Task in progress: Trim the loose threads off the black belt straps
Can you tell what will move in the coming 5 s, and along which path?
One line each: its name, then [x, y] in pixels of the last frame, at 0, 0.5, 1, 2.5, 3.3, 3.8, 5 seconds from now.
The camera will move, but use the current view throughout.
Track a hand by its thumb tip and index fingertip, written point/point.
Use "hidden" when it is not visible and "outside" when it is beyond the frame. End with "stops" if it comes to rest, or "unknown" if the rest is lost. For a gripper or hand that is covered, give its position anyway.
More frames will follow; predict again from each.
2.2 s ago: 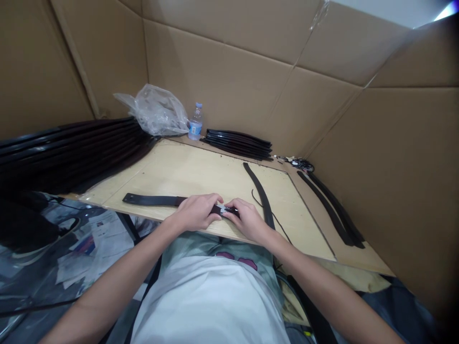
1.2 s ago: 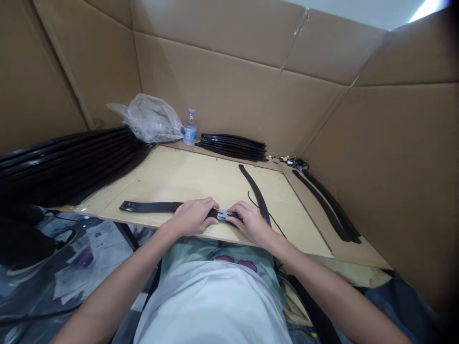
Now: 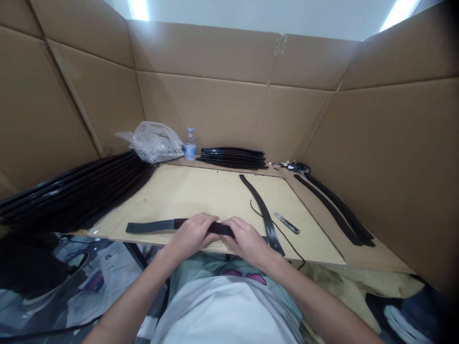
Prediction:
left hand: [218, 236]/[219, 221] [185, 230]/[188, 220] [193, 230]/[195, 220] unknown
right hand: [226, 236]/[220, 227] [246, 232]/[237, 220] [252, 227]/[240, 219] [281, 231]/[281, 224] stops

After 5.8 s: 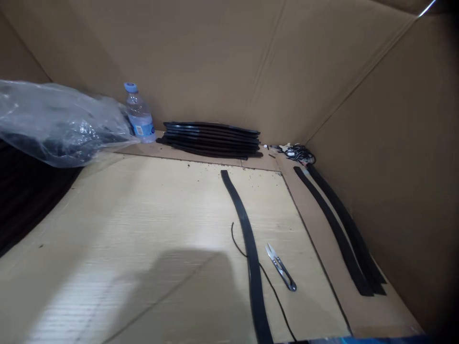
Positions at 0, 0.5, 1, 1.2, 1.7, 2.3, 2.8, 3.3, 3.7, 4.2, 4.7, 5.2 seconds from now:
thread snips: [281, 268] [281, 268] [281, 268] [281, 268] [275, 258] hidden hidden hidden hidden hidden hidden hidden
black belt strap: [250, 248] [250, 248] [250, 248] [250, 248] [250, 248] [243, 224] [253, 212] [267, 172] [250, 172] [249, 181] stops
thin black cord: [267, 277] [267, 277] [267, 277] [267, 277] [259, 265] [238, 243] [233, 234] [194, 206] [177, 191] [212, 208] stops

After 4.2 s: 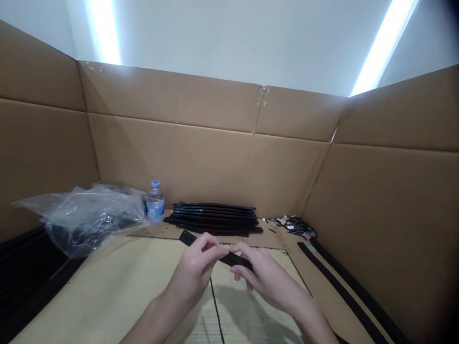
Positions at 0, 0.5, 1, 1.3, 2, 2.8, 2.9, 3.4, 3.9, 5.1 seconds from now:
thin black cord: [216, 308] [215, 305] [213, 306] [212, 311] [212, 317] [216, 328] [216, 330] [217, 343] outside outside
left hand: [217, 254]/[229, 255] [217, 255]/[227, 258] [221, 255]/[225, 258] [217, 255]/[224, 255] [218, 260]/[220, 264] [216, 261]/[221, 265] [216, 262]/[221, 266] [214, 265]/[220, 270] [213, 266]/[219, 271] [221, 264]/[228, 270]
right hand: [237, 269]/[228, 258] [233, 273]/[230, 262] [234, 275]/[228, 262] [236, 270]/[225, 262] [227, 280]/[228, 270] [227, 272]/[223, 264] [226, 273]/[223, 265] [223, 276]/[222, 271] [222, 276]/[223, 275] [230, 266]/[231, 283]

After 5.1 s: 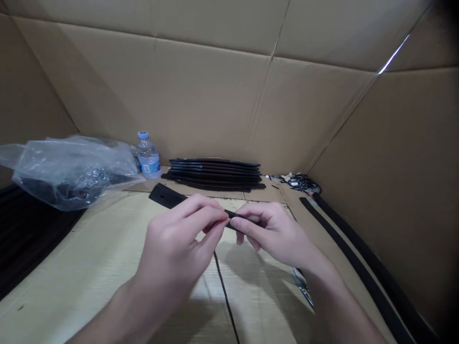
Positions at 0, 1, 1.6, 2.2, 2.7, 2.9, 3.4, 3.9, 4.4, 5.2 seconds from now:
black belt strap: [251, 225] [259, 235] [262, 228] [261, 232] [254, 227] [251, 228] [246, 227] [245, 226] [245, 226] [251, 219]
thin black cord: [224, 291] [228, 305] [221, 297] [220, 295] [216, 292] [215, 294] [211, 294] [213, 296] [214, 292] [207, 280]
left hand: [222, 219]/[230, 225] [233, 227]/[238, 236] [218, 221]/[223, 224] [214, 215]/[218, 217] [211, 214]/[215, 220] [211, 214]/[216, 218] [208, 215]/[212, 220] [206, 214]/[213, 218] [205, 215]/[212, 217] [201, 201]/[206, 204]
right hand: [232, 220]/[233, 236] [243, 228]/[242, 248] [237, 225]/[244, 248] [227, 235]/[233, 235] [226, 227]/[235, 238] [224, 226]/[228, 232] [221, 225]/[226, 230] [222, 218]/[230, 234] [219, 223]/[225, 228] [232, 217]/[236, 221]

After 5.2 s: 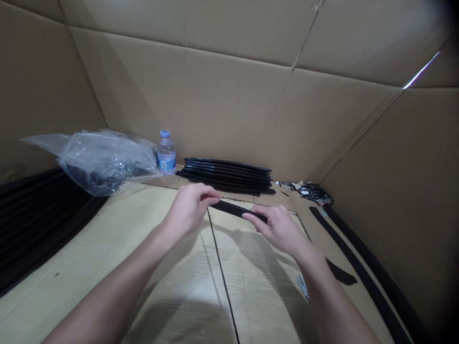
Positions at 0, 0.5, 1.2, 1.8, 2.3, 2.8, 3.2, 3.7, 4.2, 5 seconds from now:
black belt strap: [264, 220] [266, 217] [266, 218] [261, 215] [259, 224] [261, 230] [262, 234] [255, 233] [253, 232] [263, 221]
thin black cord: [222, 269] [216, 262] [224, 277] [230, 292] [222, 299] [218, 297] [220, 299] [220, 295] [215, 291] [237, 280]
left hand: [218, 198]/[222, 201] [206, 185]/[205, 186] [238, 221]/[239, 218] [235, 214]/[236, 227] [224, 217]/[229, 220] [225, 216]/[225, 221] [228, 218]/[225, 225] [217, 212]/[224, 219] [219, 211]/[221, 218] [237, 219]/[244, 203]
right hand: [246, 215]/[248, 221] [250, 213]/[250, 213] [246, 212]/[252, 225] [244, 209]/[246, 217] [236, 215]/[240, 214] [232, 219]/[239, 224] [229, 224]/[236, 227] [226, 227]/[233, 226] [229, 226]/[224, 222] [249, 221]/[244, 214]

